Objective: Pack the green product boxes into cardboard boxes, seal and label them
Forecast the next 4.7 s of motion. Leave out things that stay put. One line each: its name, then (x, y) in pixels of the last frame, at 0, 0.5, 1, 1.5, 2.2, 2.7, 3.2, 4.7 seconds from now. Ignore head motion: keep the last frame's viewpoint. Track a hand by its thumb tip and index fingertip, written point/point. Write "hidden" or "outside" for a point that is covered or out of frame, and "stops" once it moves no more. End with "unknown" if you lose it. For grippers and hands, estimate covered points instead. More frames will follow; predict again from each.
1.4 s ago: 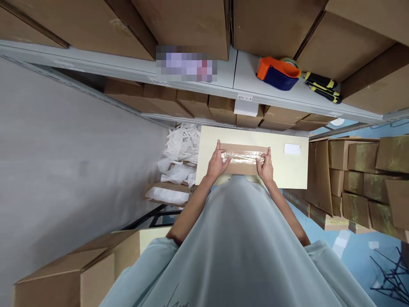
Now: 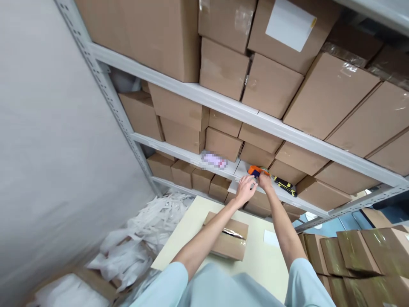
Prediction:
orange and blue tape dispenser: (257, 172) (242, 200) (226, 210) (224, 212) (227, 214) (232, 231) (229, 229) (271, 238)
left hand: (255, 184)/(256, 185) (233, 212)/(234, 211) (203, 209)/(205, 209) (200, 204)/(203, 206) (211, 205)/(211, 209) (199, 212)/(200, 215) (203, 222)/(201, 224) (209, 227)/(208, 228)
right hand: (258, 177)/(260, 173) (237, 209)/(237, 206) (220, 219)/(223, 214) (219, 225)/(224, 217) (226, 226)/(228, 219) (231, 240)/(238, 238) (227, 233)/(236, 235) (270, 243)/(279, 250)

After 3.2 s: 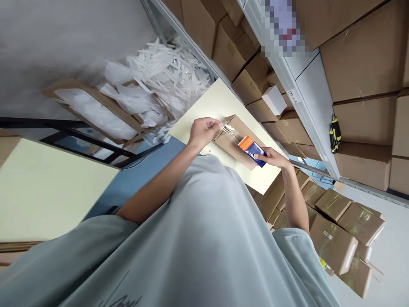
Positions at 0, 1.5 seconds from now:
orange and blue tape dispenser: (253, 151) (284, 178)
right hand: (253, 157)/(255, 158) (285, 185)/(284, 187)

